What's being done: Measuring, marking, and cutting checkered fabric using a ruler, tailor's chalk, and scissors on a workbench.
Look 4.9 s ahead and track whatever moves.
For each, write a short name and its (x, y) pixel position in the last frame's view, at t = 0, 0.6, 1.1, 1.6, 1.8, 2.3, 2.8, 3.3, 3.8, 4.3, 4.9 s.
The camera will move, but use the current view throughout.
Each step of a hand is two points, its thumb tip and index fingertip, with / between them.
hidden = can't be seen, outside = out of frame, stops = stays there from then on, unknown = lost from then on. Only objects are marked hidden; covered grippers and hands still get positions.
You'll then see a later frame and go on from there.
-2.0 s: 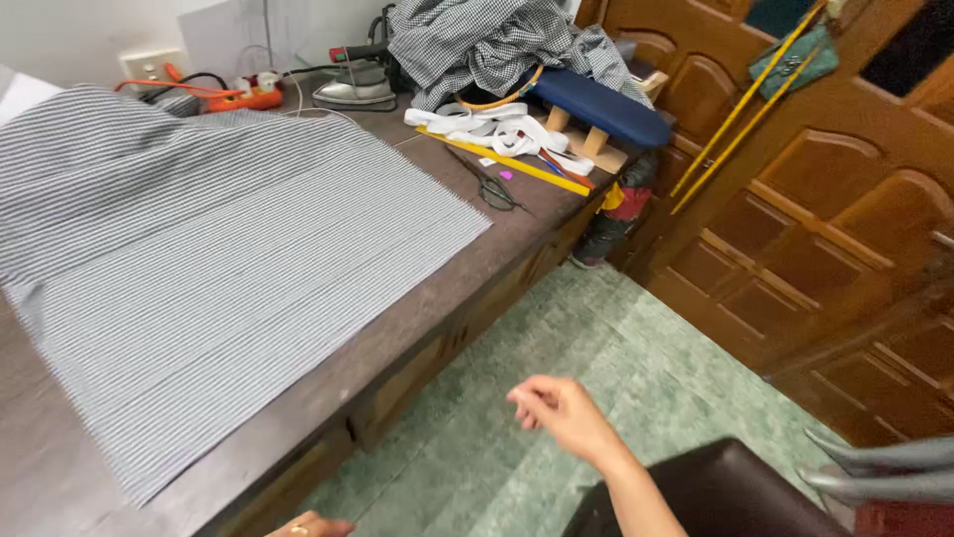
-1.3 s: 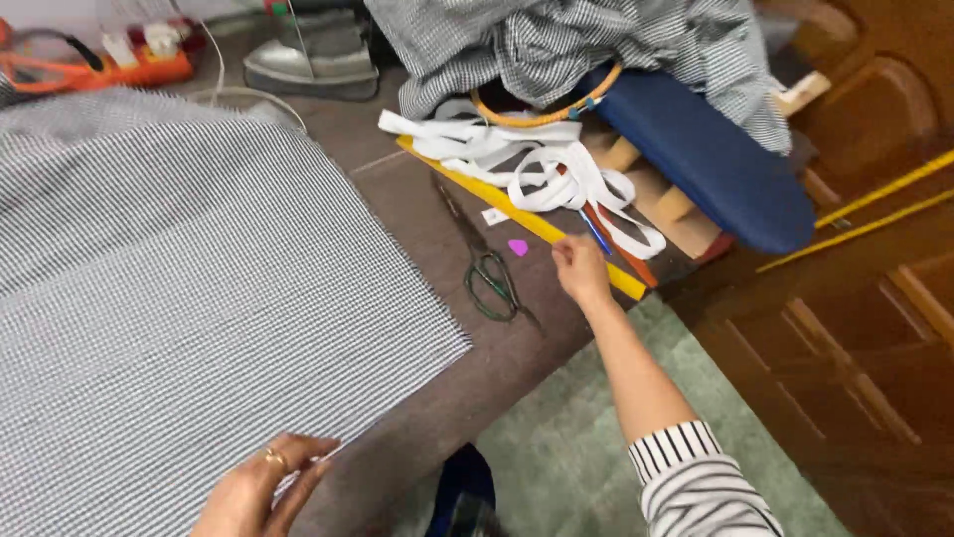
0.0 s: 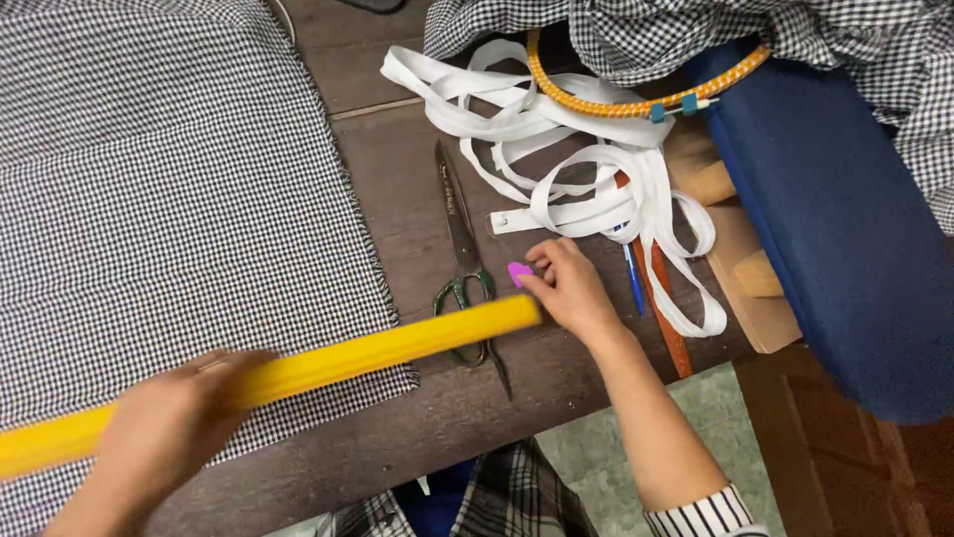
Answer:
yellow ruler: (231, 389) (91, 433) (40, 425) (138, 433) (139, 437) (150, 437) (151, 436) (140, 440) (139, 436) (155, 438) (144, 442)
purple tailor's chalk: (520, 273) (512, 313) (427, 366) (407, 432) (391, 451) (419, 430) (420, 409) (393, 384) (409, 373) (402, 374) (413, 371)
left hand: (254, 392)/(277, 353) (117, 454)/(93, 417) (38, 432)/(61, 412) (160, 419)/(189, 406) (161, 424)/(186, 417) (199, 433)/(221, 384) (211, 439)/(238, 390) (209, 433)/(236, 390) (193, 445)/(201, 402) (195, 446)/(204, 416) (196, 433)/(215, 424)
right hand: (519, 277)/(529, 264) (519, 319)/(511, 292) (438, 368)/(441, 351) (415, 439)/(416, 417) (394, 465)/(401, 436) (425, 437)/(433, 429) (426, 412)/(433, 412) (399, 381)/(406, 385) (417, 374)/(424, 370) (414, 372)/(421, 368) (423, 370)/(430, 366)

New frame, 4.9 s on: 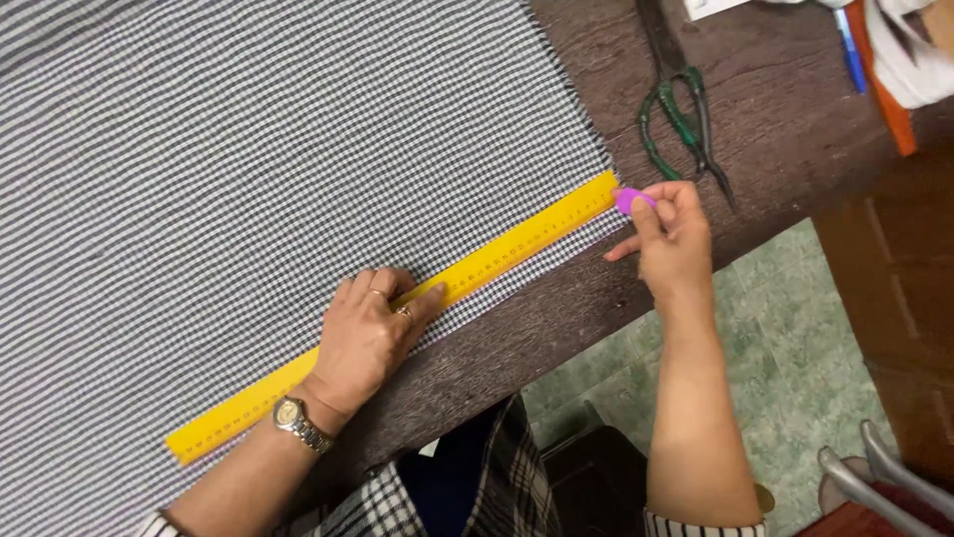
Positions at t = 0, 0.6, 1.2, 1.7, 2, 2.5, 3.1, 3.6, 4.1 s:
yellow ruler: (395, 318) (417, 314) (417, 310) (415, 312) (425, 309) (418, 301) (339, 340) (74, 522) (79, 516)
purple tailor's chalk: (634, 201) (652, 237) (626, 224) (606, 236) (529, 285) (356, 379) (382, 371) (432, 342) (397, 345)
left hand: (428, 308)/(442, 296) (502, 256)/(535, 239) (484, 253)/(558, 225) (492, 238)/(556, 224) (517, 231)/(555, 227) (472, 247)/(513, 210) (309, 359)/(302, 342) outside/(66, 503) outside/(87, 487)
right hand: (642, 200)/(647, 195) (663, 237)/(667, 234) (626, 222)/(632, 216) (611, 232)/(615, 225) (532, 281)/(536, 274) (367, 376)/(369, 369) (387, 369)/(396, 359) (439, 357)/(451, 344) (405, 359)/(415, 354)

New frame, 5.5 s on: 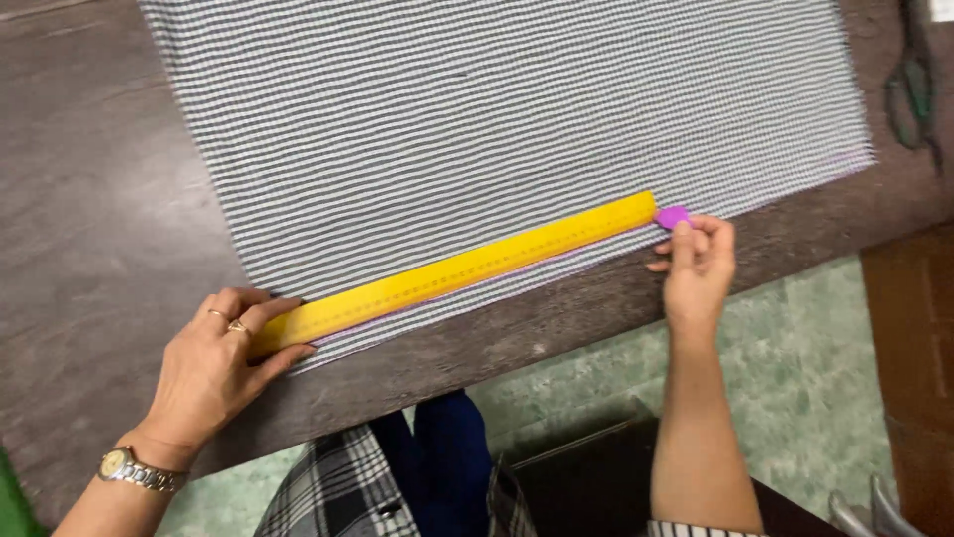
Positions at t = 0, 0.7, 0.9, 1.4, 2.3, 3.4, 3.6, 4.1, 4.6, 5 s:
purple tailor's chalk: (672, 218) (677, 216) (676, 217) (675, 220) (672, 220) (665, 248) (667, 245) (671, 241) (663, 241) (606, 260)
left hand: (302, 353)/(292, 299) (260, 363)/(264, 335) (268, 352)/(280, 330) (451, 246)/(460, 226) (482, 294)/(481, 248) (503, 271)/(514, 246) (503, 269)/(514, 244) (506, 270)/(512, 249) stops
right hand: (684, 227)/(691, 226) (688, 222)/(697, 225) (687, 224)/(698, 225) (687, 229)/(695, 224) (687, 229)/(693, 226) (676, 248)/(681, 245) (677, 247)/(681, 243) (676, 237)/(682, 233) (668, 236)/(675, 232) (608, 257)/(617, 252)

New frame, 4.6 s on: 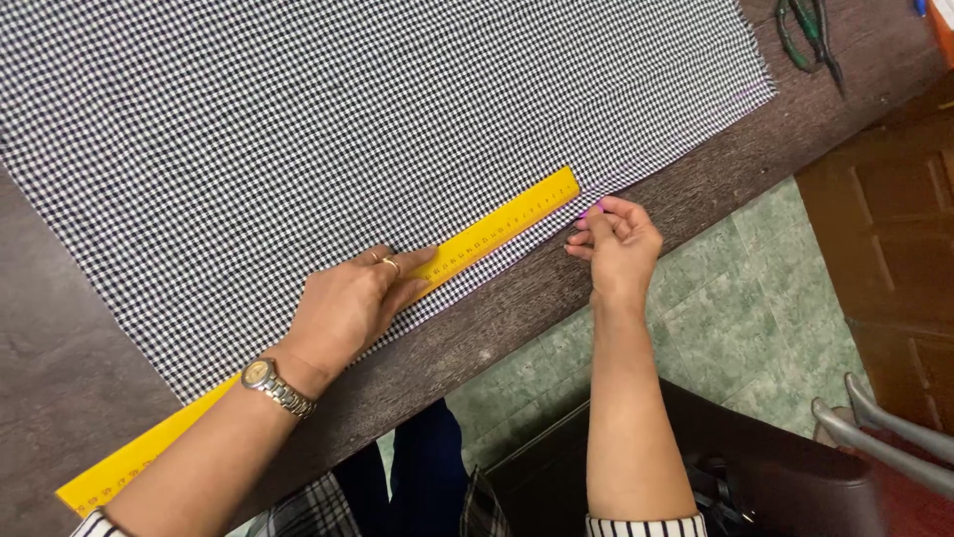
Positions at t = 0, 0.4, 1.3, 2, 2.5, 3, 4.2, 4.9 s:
yellow ruler: (324, 339) (336, 335) (178, 415) (174, 425) (162, 436) (197, 426) (141, 462) (147, 468)
purple tailor's chalk: (590, 215) (533, 248) (438, 314) (438, 313) (433, 310) (346, 361) (291, 392) (204, 444)
left hand: (427, 285)/(431, 266) (428, 286)/(433, 266) (243, 383)/(263, 349) (236, 395)/(249, 368) (237, 395)/(254, 366) (235, 393)/(250, 370) (142, 445)/(166, 421) (145, 444)/(167, 406)
right hand: (594, 210)/(601, 203) (536, 245)/(546, 237) (458, 306)/(468, 298) (459, 305)/(470, 297) (455, 302)/(467, 294) (371, 351)/(385, 342) (334, 377)/(348, 366) (251, 425)/(261, 418)

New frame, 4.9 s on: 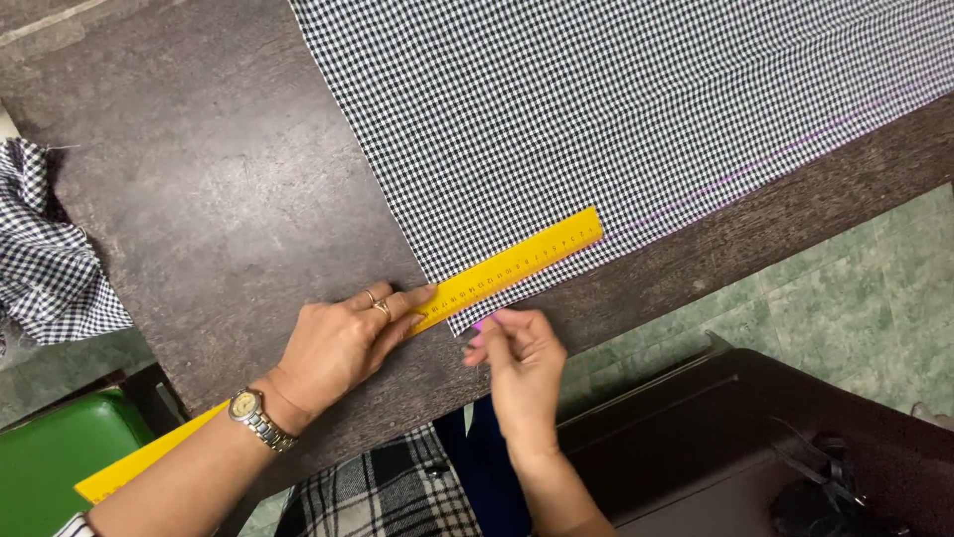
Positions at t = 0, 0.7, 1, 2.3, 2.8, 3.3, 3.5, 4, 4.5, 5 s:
yellow ruler: (346, 357) (286, 247) (270, 171) outside stops
purple tailor's chalk: (483, 325) (488, 312) hidden outside outside stops
black-and-white checkered fabric panel: (611, 82) (611, 82) (611, 82) (611, 82) outside outside outside (568, 30) (691, 26) outside
left hand: (415, 322)/(429, 291) (269, 235)/(258, 212) (285, 141)/(260, 131) unknown
right hand: (486, 321)/(493, 317) (493, 313)/(490, 287) (514, 229)/(510, 229) outside outside outside outside outside outside outside

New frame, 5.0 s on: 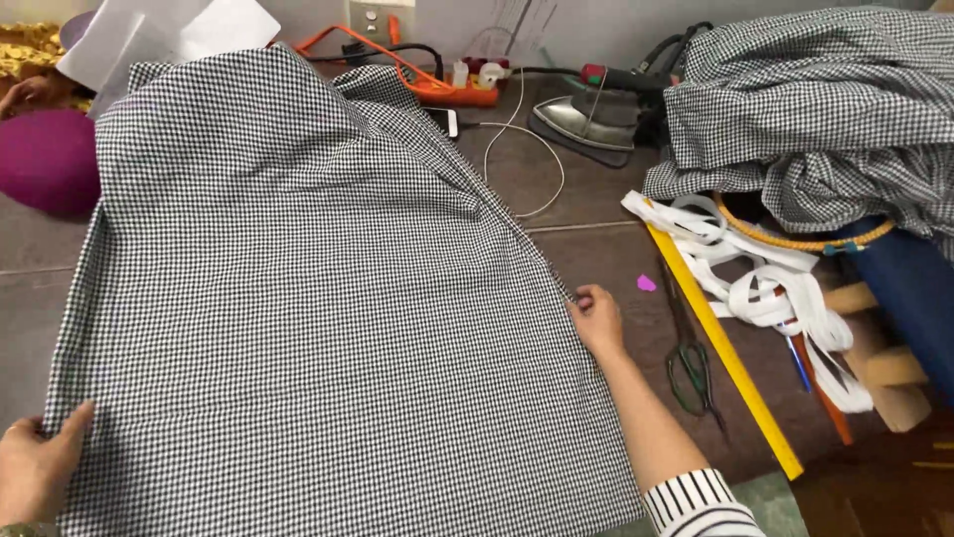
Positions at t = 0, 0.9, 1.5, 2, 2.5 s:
black-and-white checkered fabric panel: (328, 328) (347, 357) (346, 376) (338, 372) (331, 358)
left hand: (90, 403)/(70, 430) (76, 453)/(57, 467) unknown
right hand: (569, 303)/(577, 293) (602, 332)/(607, 334) (636, 459)/(656, 465) (585, 357)/(591, 360) (477, 213)/(486, 213)

